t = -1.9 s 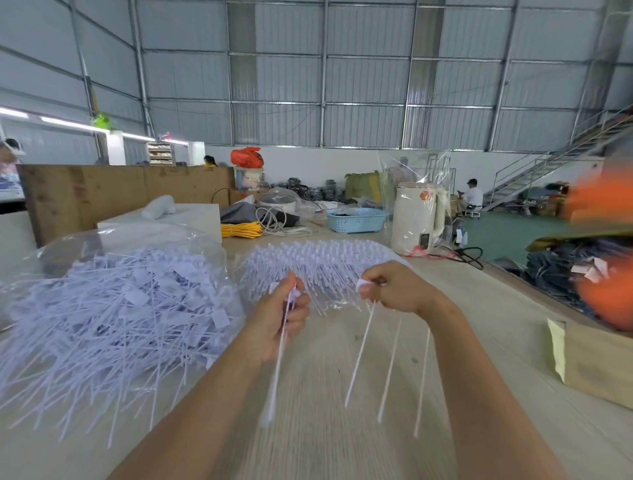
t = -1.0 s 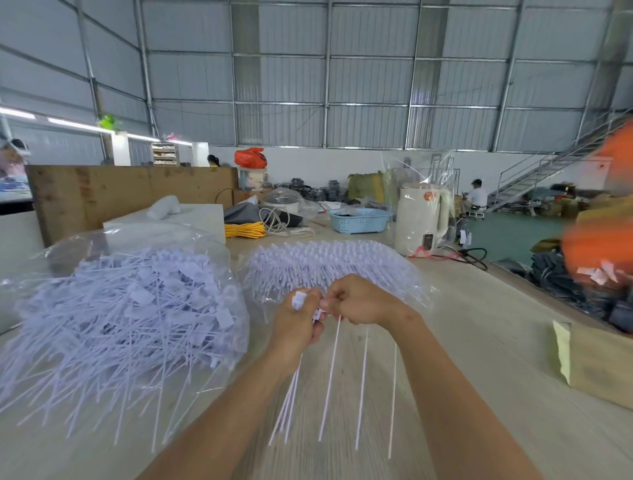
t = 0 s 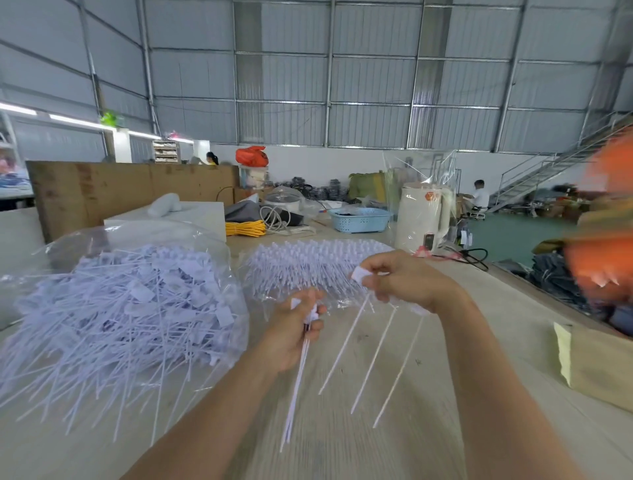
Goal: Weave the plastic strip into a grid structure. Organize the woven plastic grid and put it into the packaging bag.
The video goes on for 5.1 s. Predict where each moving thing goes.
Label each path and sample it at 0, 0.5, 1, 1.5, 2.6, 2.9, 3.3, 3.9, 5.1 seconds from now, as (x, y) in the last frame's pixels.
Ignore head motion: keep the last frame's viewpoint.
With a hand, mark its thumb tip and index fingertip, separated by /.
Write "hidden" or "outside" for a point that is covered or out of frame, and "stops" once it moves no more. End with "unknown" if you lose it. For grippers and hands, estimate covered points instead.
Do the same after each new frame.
bunch of white plastic ties: (306, 341) (313, 338) (310, 347) (303, 337) (313, 337) (315, 337) (308, 346) (304, 332) (331, 303)
left hand: (313, 286)/(322, 297) (321, 282)/(324, 298) (333, 288)/(332, 300) (315, 279)/(318, 296) (322, 285)/(326, 297) (325, 286)/(332, 298) (334, 294)/(332, 310) (313, 270)/(315, 288) (326, 244)/(340, 258)
right hand: (362, 281)/(358, 286) (327, 303)/(333, 302) (332, 308)/(340, 319) (382, 278)/(395, 292) (326, 294)/(334, 309) (326, 299)/(332, 311) (342, 312)/(344, 323) (365, 256)/(372, 271) (317, 271)/(309, 263)

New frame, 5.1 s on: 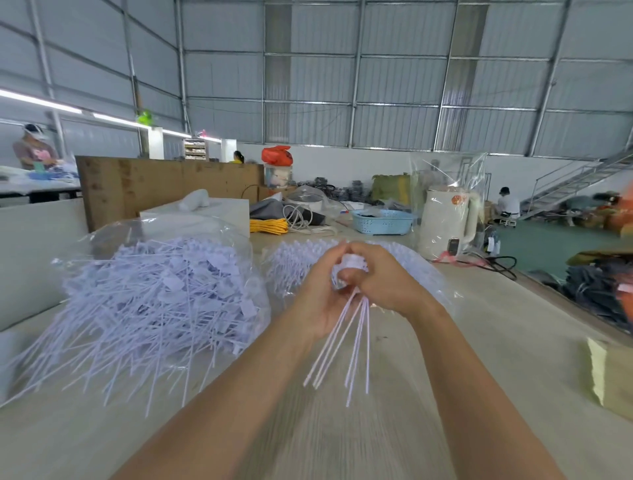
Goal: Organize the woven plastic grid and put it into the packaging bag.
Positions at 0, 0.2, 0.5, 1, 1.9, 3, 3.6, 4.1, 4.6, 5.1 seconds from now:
bunch of white plastic ties: (353, 302) (359, 294) (253, 198) hidden hidden hidden hidden hidden hidden hidden
stack of white plastic tie grids: (331, 264) (331, 264) (331, 264) (331, 264) (347, 260) (359, 281) (377, 296) (389, 306) (404, 304) (397, 302)
clear plastic packaging bag: (312, 272) (312, 272) (312, 272) (312, 272) (349, 263) (359, 277) (363, 285) (374, 293) (389, 291) (387, 291)
left hand: (350, 243)/(363, 258) (365, 274)/(377, 288) (248, 223)/(265, 218) (201, 287)/(198, 281) (321, 307)/(329, 275) (319, 308)/(326, 298) (301, 315)/(287, 283) (302, 293)/(305, 278) (309, 313)/(310, 280) (320, 323)/(320, 297)
right hand: (340, 269)/(332, 261) (352, 247)/(349, 239) (346, 217)/(351, 197) (345, 315)/(343, 305) (387, 259)/(385, 270) (337, 321)/(348, 294) (447, 325)/(431, 322) (471, 365)/(480, 363) (357, 366)/(366, 327) (368, 326)/(358, 305)

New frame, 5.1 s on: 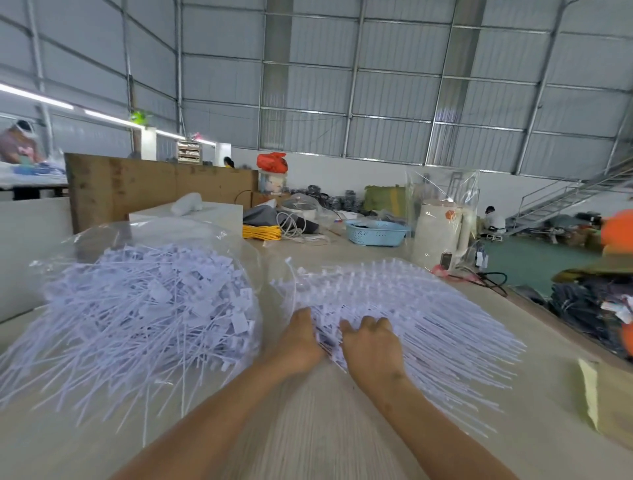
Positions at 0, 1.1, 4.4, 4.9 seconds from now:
left hand: (314, 337)/(314, 310) (78, 340)/(26, 312) unknown
right hand: (363, 342)/(353, 320) (222, 361)/(247, 379) unknown

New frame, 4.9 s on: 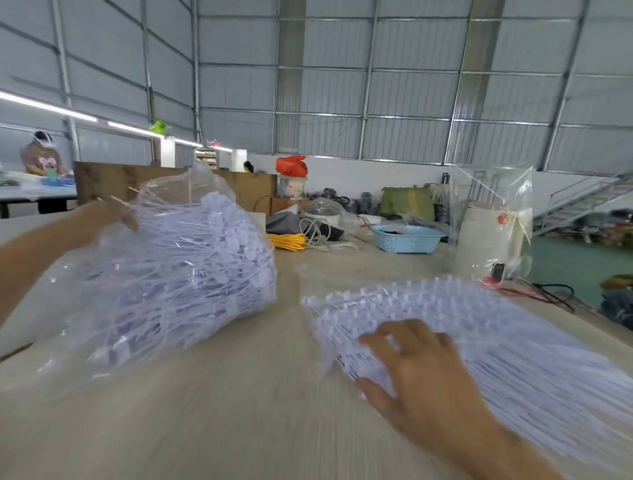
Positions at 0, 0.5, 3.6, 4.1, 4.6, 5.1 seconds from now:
stack of white plastic tie grids: (460, 341) (453, 345) hidden (492, 353) (536, 373) (536, 373)
clear plastic packaging bag: (455, 327) (446, 329) hidden hidden (219, 386) (267, 403)
right hand: (353, 414)/(354, 351) (419, 394)/(402, 347) unknown

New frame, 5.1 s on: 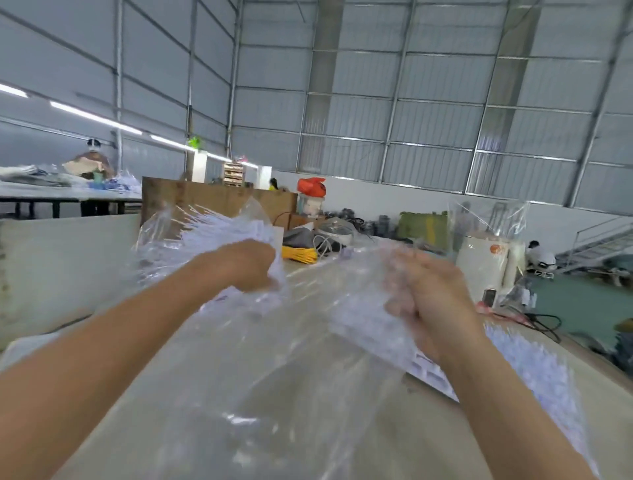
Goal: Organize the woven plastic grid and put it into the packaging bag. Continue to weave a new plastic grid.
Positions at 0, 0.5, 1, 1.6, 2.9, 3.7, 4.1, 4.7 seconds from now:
clear plastic packaging bag: (272, 371) (300, 384) (337, 390) (324, 372) (262, 406) (243, 395) (240, 395) (221, 365)
left hand: (281, 271)/(270, 270) (272, 302)/(277, 304) (292, 291)/(302, 291) (249, 190)/(268, 177) (190, 388)/(209, 350) unknown
right hand: (382, 257)/(375, 258) (383, 333)/(382, 321) (390, 322)/(398, 301) (360, 414)/(340, 378) (316, 389)/(296, 374) (289, 380)/(320, 347) (287, 383)/(291, 372) (280, 392)/(297, 365)

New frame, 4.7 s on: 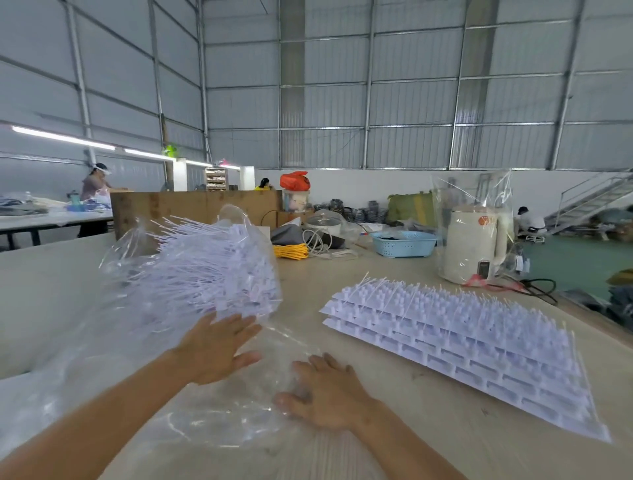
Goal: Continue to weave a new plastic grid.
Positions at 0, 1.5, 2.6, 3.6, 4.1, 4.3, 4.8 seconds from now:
stack of white plastic tie grids: (463, 336) (447, 334) (415, 335) (415, 336) (422, 337) stops
left hand: (262, 350)/(261, 318) (340, 394)/(342, 367) (375, 339)/(345, 336) (407, 388)/(369, 327) (383, 358)/(374, 339) (364, 361)/(369, 343) (389, 368)/(379, 338)
right hand: (277, 398)/(293, 367) (467, 322)/(490, 309) (376, 392)/(389, 369) (448, 412)/(447, 341) (481, 408)/(476, 346) (508, 357)/(475, 314) (463, 388)/(455, 336)

